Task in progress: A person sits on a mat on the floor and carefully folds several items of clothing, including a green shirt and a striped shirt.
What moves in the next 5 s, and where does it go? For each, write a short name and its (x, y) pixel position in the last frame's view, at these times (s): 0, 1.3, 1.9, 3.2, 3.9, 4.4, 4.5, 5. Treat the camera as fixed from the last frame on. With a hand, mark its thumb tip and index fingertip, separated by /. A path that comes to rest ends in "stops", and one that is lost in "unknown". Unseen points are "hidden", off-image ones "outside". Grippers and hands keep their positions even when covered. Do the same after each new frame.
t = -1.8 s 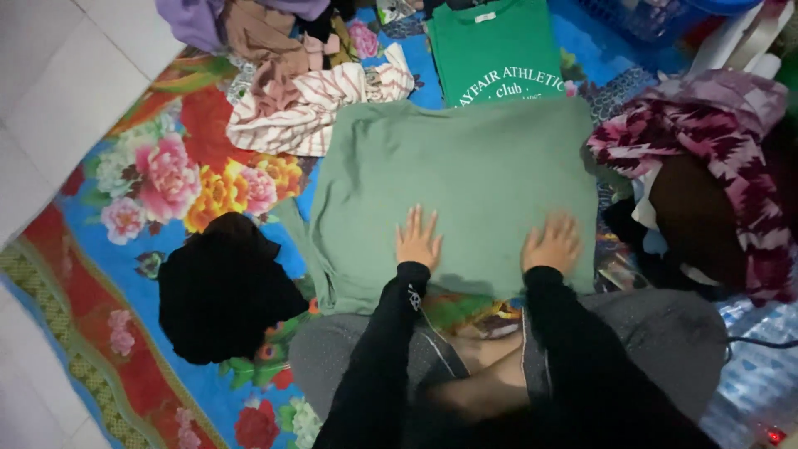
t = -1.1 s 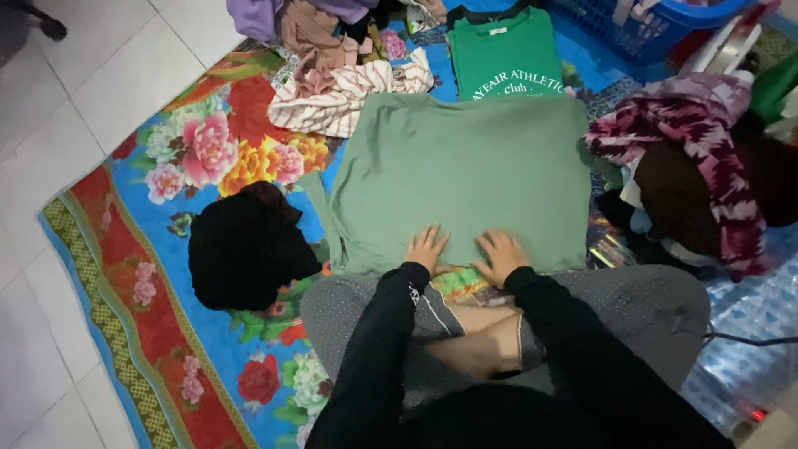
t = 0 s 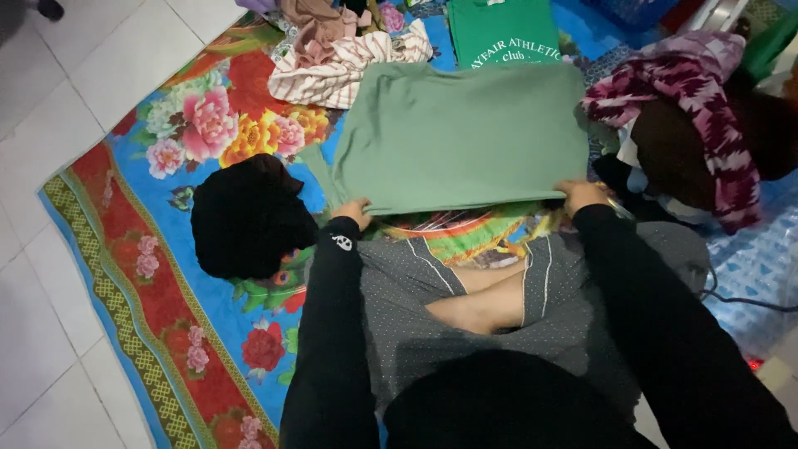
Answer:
sage green long-sleeved shirt: (461, 140) (470, 153) (469, 139) (462, 163) (461, 161) (465, 160) (462, 161) (458, 164)
left hand: (367, 215)/(367, 204) (306, 157)/(306, 142) (354, 173)/(347, 168) (325, 204)/(314, 204) (399, 218)/(390, 173) (402, 216)/(390, 171) (401, 210)/(388, 173) (374, 213)/(370, 194)
right hand: (572, 197)/(556, 192) (588, 196)/(590, 196) (577, 162)/(576, 160) (582, 182)/(589, 187) (569, 169)/(576, 169) (546, 201)/(558, 198) (550, 197)/(573, 188) (578, 194)/(581, 192)

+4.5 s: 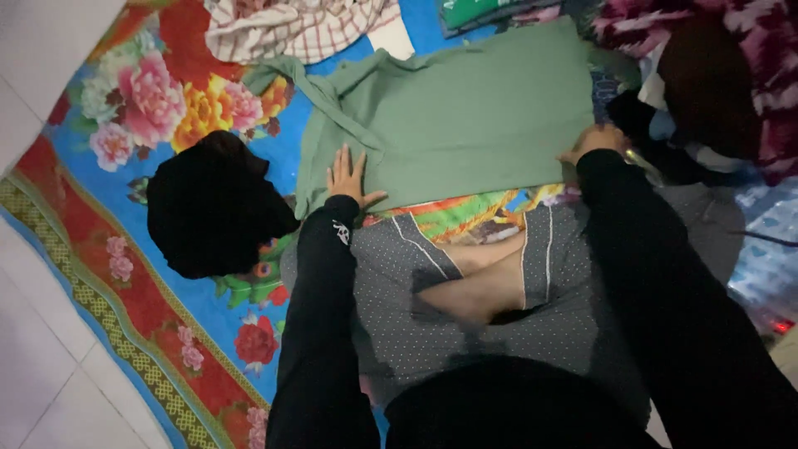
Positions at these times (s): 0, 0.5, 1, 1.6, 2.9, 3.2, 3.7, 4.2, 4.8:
left hand: (384, 196)/(362, 152) (355, 196)/(346, 173) (349, 184)/(342, 170) (345, 167)/(342, 159) (339, 152)/(339, 150) (343, 168)/(339, 158) (324, 168)/(317, 160) (326, 170)/(329, 165) (327, 168)/(328, 168)
right hand: (562, 155)/(592, 139) (596, 138)/(599, 133) (527, 142)/(532, 139) (351, 136)/(350, 130) (298, 123)/(300, 118) (381, 78)/(377, 79) (459, 176)/(485, 164) (561, 84)/(575, 80) (602, 64)/(605, 54)

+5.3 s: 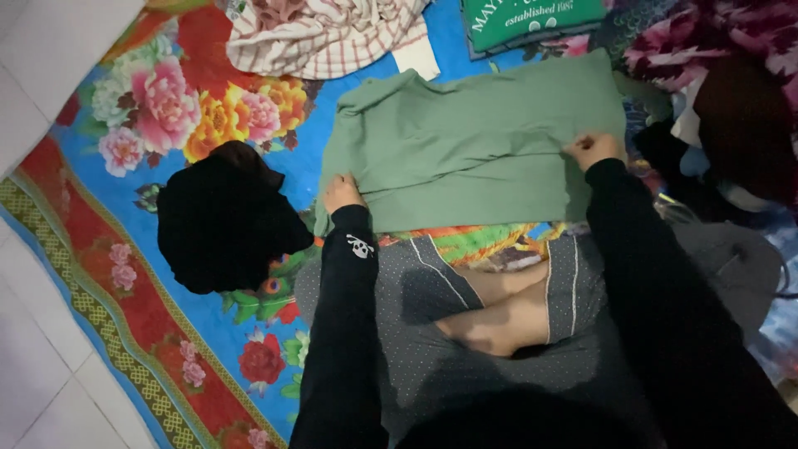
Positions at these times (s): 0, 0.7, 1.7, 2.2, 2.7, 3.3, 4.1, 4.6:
right hand: (570, 148)/(577, 148) (575, 135)/(582, 120) (598, 109)/(605, 120) (621, 87)/(631, 79) (587, 139)/(605, 141) (591, 167)/(600, 161) (592, 168)/(604, 165) (610, 154)/(619, 144)

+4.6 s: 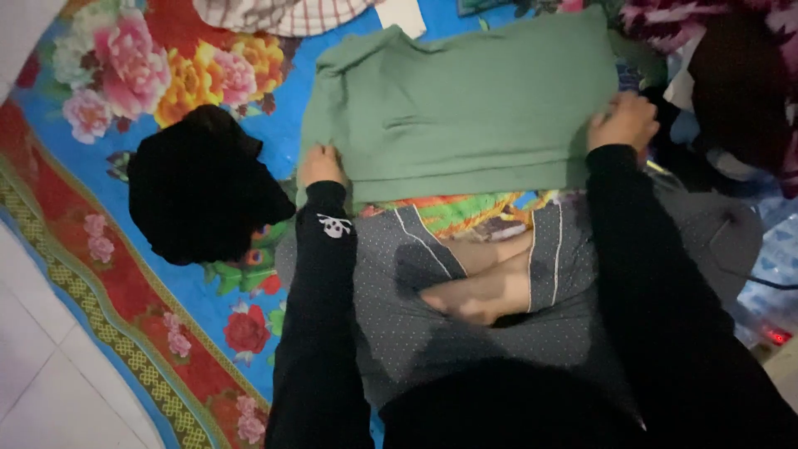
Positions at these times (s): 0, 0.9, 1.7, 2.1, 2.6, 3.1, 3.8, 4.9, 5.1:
sage green long-sleeved shirt: (459, 115) (455, 113) (444, 117) (457, 135) (461, 132) (446, 121) (446, 129) (439, 132) (437, 128)
left hand: (334, 165)/(332, 157) (309, 110)/(291, 107) (330, 61)/(324, 53) (352, 72)/(349, 74) (363, 67)/(341, 79) (297, 51)/(289, 53) (286, 120)/(295, 94) (226, 127)/(231, 132) (260, 119)/(238, 109)
right hand: (604, 117)/(615, 106) (545, 89)/(560, 69) (534, 29)/(542, 0) (561, 53)/(567, 37) (575, 58)/(581, 45) (572, 63)/(578, 52) (616, 75)/(616, 71) (549, 91)/(556, 66) (546, 93)/(554, 66)

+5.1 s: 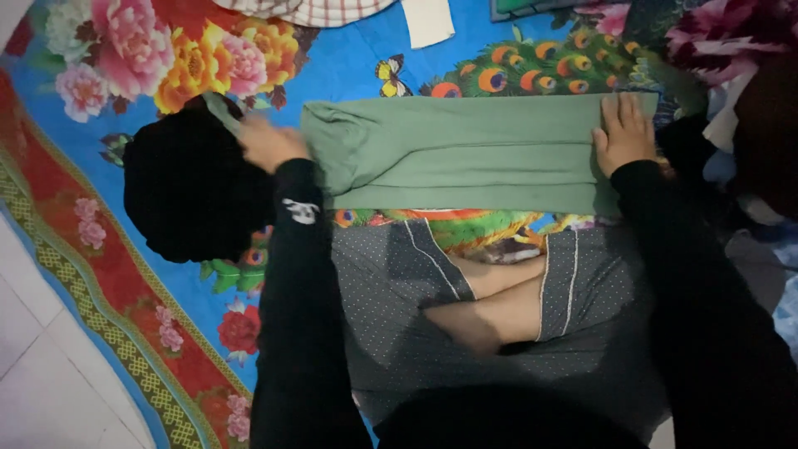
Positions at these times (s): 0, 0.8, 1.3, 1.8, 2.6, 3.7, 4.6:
sage green long-sleeved shirt: (471, 155) (466, 158) (469, 153) (466, 152) (494, 186) (483, 167) (473, 184)
left hand: (279, 126)/(255, 115) (343, 134)/(341, 131) (343, 130)/(334, 113) (295, 160)/(273, 168) (401, 190)/(407, 156) (374, 175)/(363, 143) (390, 167)/(407, 125)
right hand: (595, 128)/(606, 98) (609, 121)/(622, 101) (596, 134)/(613, 101) (590, 132)/(595, 114) (396, 181)/(416, 113) (516, 128)/(501, 110) (633, 167)/(602, 178)

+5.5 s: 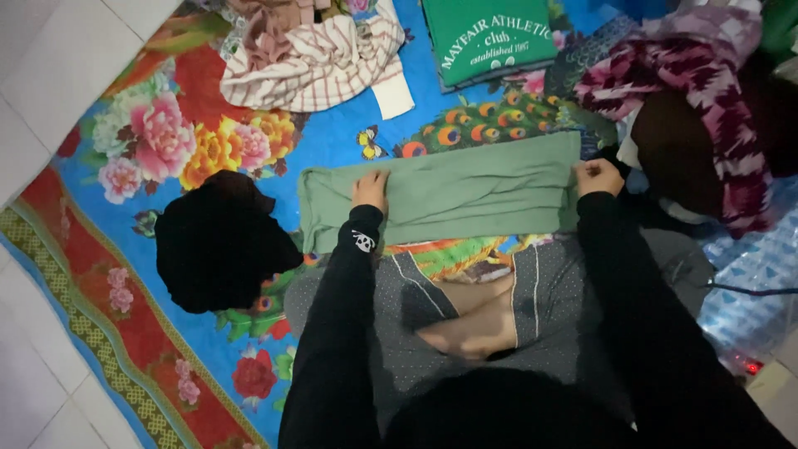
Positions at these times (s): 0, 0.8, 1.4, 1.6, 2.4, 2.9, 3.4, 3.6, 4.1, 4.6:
left hand: (383, 194)/(386, 173) (378, 201)/(381, 186) (385, 183)/(381, 184) (386, 185)/(381, 186) (371, 174)/(365, 174) (365, 181)/(356, 182) (357, 185)/(352, 182) (357, 186)/(353, 183) (344, 197)/(343, 192) (342, 180)/(341, 174)
right hand: (582, 170)/(586, 168) (588, 155)/(596, 148) (583, 160)/(591, 152) (583, 159)/(590, 150) (593, 151)/(600, 143) (614, 136)/(612, 136) (596, 147)/(592, 150) (582, 157)/(580, 159) (607, 142)/(609, 140) (581, 159)/(589, 157)

